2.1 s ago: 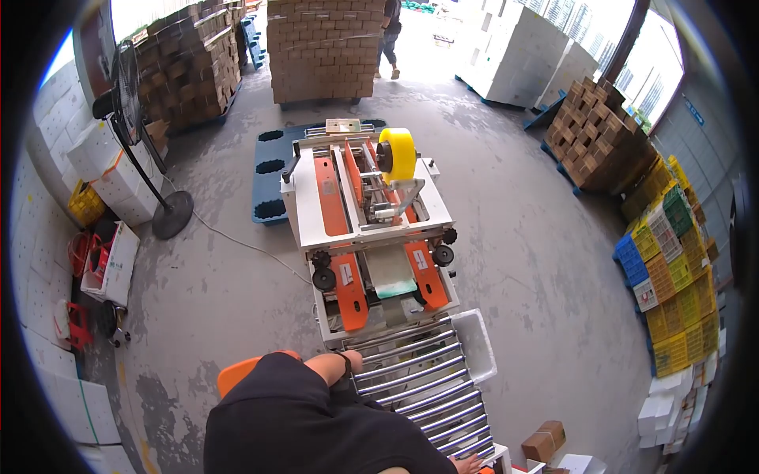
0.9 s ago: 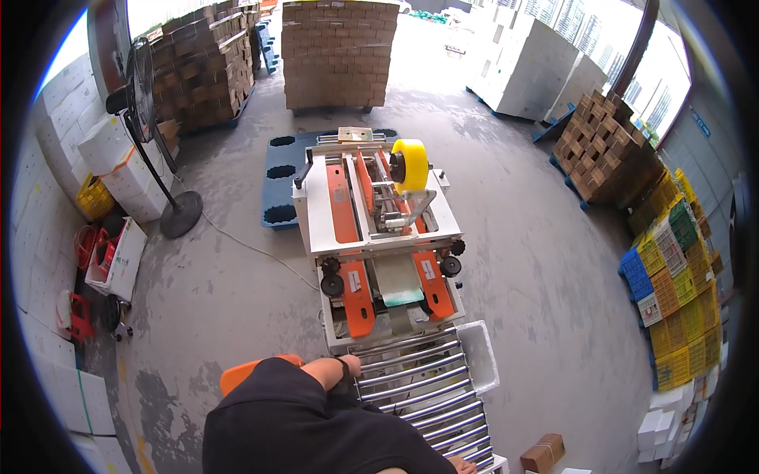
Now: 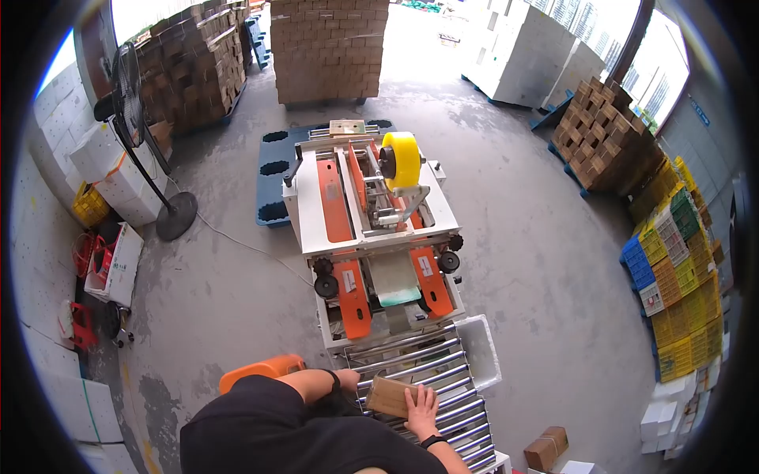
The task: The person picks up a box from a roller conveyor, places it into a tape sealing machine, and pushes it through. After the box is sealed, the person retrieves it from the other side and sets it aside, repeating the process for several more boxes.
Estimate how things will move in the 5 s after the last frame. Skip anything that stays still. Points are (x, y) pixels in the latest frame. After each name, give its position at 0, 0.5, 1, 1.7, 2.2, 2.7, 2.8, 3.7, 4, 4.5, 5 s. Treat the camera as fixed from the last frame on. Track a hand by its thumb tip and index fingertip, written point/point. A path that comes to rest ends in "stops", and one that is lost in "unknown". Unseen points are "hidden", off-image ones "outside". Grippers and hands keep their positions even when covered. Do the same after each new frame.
small cardboard box with green print: (396, 398) (419, 362) (423, 358) (400, 309) hidden hidden hidden hidden hidden hidden hidden
small cardboard box with green print: hidden hidden hidden (470, 461) (463, 468) (458, 471) (458, 472) (412, 377) (418, 376) (420, 351) (408, 298)
left hand: (353, 390)/(354, 384) (352, 379)/(362, 367) (399, 362)/(406, 354) (377, 345)/(382, 338) (355, 376)/(353, 373) (358, 383)/(354, 377) (355, 378)/(353, 373) (368, 378)/(377, 369) (372, 389)/(389, 383) (386, 369)/(395, 362) (377, 349)/(382, 338)
right hand: (403, 424)/(407, 391) (427, 383)/(439, 366) (417, 380)/(433, 366) (421, 346)/(428, 330) (425, 457)/(440, 447) outside/(471, 466) outside/(473, 464) (428, 400)/(436, 386) (402, 411)/(417, 397) (414, 387)/(426, 371) (411, 336)/(412, 322)

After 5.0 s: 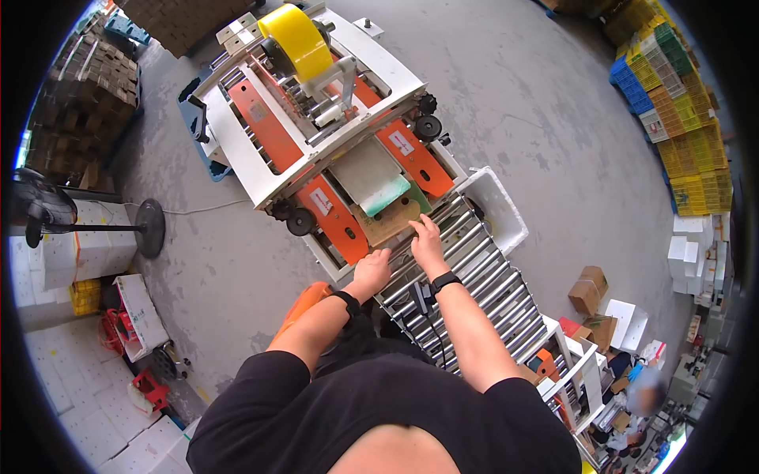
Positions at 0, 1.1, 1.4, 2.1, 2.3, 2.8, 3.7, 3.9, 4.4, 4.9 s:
small cardboard box with green print: (528, 376) (504, 354) (466, 333) (454, 294) (452, 291) (404, 232) hidden hidden hidden hidden
left hand: (386, 268)/(387, 252) (371, 306)/(367, 302) (377, 307)/(375, 300) (418, 311)/(432, 292) (428, 300)/(431, 289) (391, 259)/(390, 243) (370, 298)/(367, 292) (382, 303)/(380, 298) (384, 311)/(377, 306) (387, 314)/(382, 308)
right hand: (417, 239)/(412, 222) (488, 351)/(521, 334) (444, 332)/(448, 297) (456, 305)/(468, 284) (455, 302)/(466, 280) (417, 252)/(431, 225) (481, 354)/(492, 348) (457, 347)/(468, 336) (457, 343)/(457, 338) (466, 345)/(467, 339)

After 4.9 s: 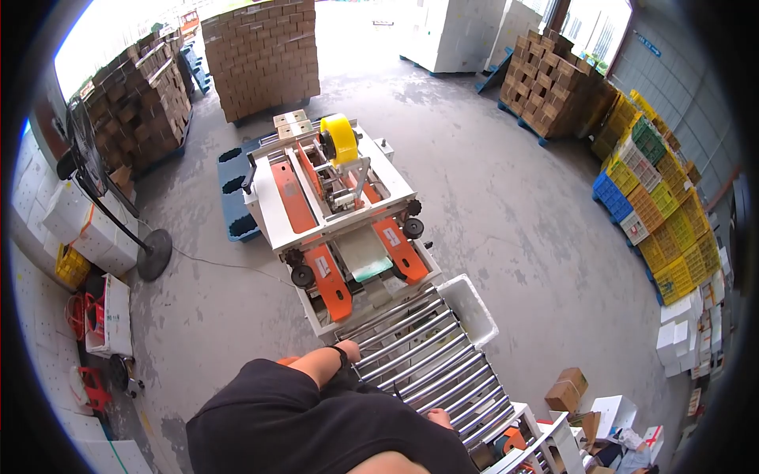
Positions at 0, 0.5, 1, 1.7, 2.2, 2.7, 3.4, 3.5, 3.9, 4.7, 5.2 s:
small cardboard box with green print: hidden hidden hidden hidden (473, 431) (421, 384) (410, 351) (409, 351) (400, 338) hidden hidden
left hand: (356, 361)/(352, 359) (358, 359)/(352, 355) (359, 354)/(354, 352) (357, 357)/(353, 356) (353, 360)/(348, 358) (350, 363)/(346, 360) (380, 364)/(396, 349) (387, 363)/(396, 351) (381, 346)/(382, 341) (349, 358)/(351, 357) (352, 360)/(352, 360)
right hand: (428, 414)/(430, 411) (427, 414)/(428, 411) (430, 413)/(434, 410) (465, 405)/(498, 391) (451, 439)/(481, 410) (398, 396)/(398, 362) (411, 377)/(426, 354) (410, 379)/(426, 355) (410, 367)/(426, 351) (420, 335)/(427, 320) (454, 422)/(484, 404)

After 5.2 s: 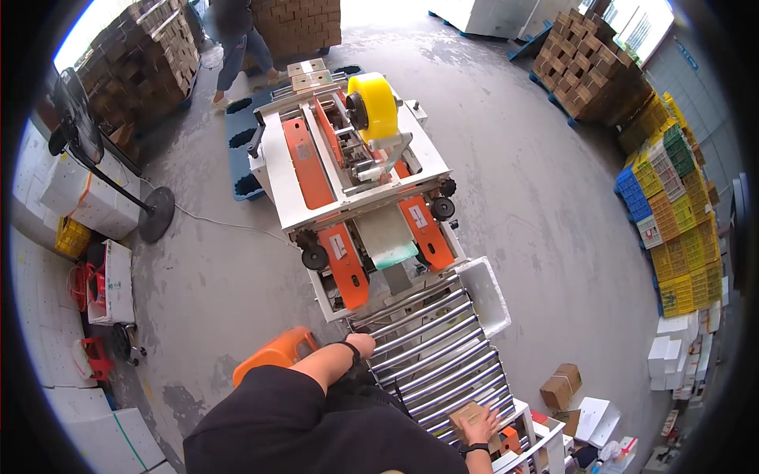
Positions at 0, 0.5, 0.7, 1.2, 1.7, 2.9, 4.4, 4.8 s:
small cardboard box with green print: (473, 424) (473, 425) (454, 402) (436, 346) (438, 342) hidden hidden hidden
small cardboard box with green print: hidden hidden hidden hidden hidden hidden (482, 428) (437, 376)
left hand: (365, 353)/(365, 352) (360, 355)/(361, 350) (360, 356)/(362, 352) (372, 348)/(386, 331) (413, 348)/(425, 336) (359, 348)/(357, 343) (356, 353)/(356, 345) (354, 357)/(353, 348)
right hand: (460, 422)/(491, 406) (456, 429)/(491, 406) (436, 408)/(466, 382) (445, 349)/(447, 336) (436, 370)/(451, 352) (425, 340)/(426, 326) (470, 437)/(504, 424) (425, 387)/(450, 361)

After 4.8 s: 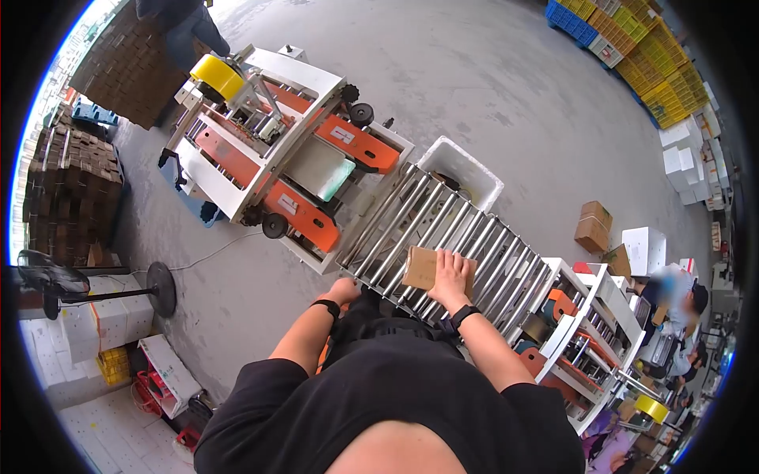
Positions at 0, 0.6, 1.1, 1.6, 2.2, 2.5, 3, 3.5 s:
small cardboard box with green print: (439, 271) (399, 227) (396, 226) (359, 201) hidden hidden hidden hidden
small cardboard box with green print: hidden hidden hidden hidden hidden (542, 331) (526, 315) (503, 284)
left hand: (358, 294)/(354, 286) (373, 261)/(376, 240) (378, 242)/(377, 237) (359, 236)/(354, 219) (344, 282)/(342, 280) (354, 273)/(350, 269) (376, 281)/(367, 281) (365, 289)/(355, 287)
right hand: (434, 288)/(442, 250) (417, 257)/(415, 236) (419, 244)/(413, 223) (387, 213)/(376, 198) (482, 272)/(489, 258) (506, 316)/(519, 304) (510, 335)/(540, 312) (500, 302)/(528, 273)

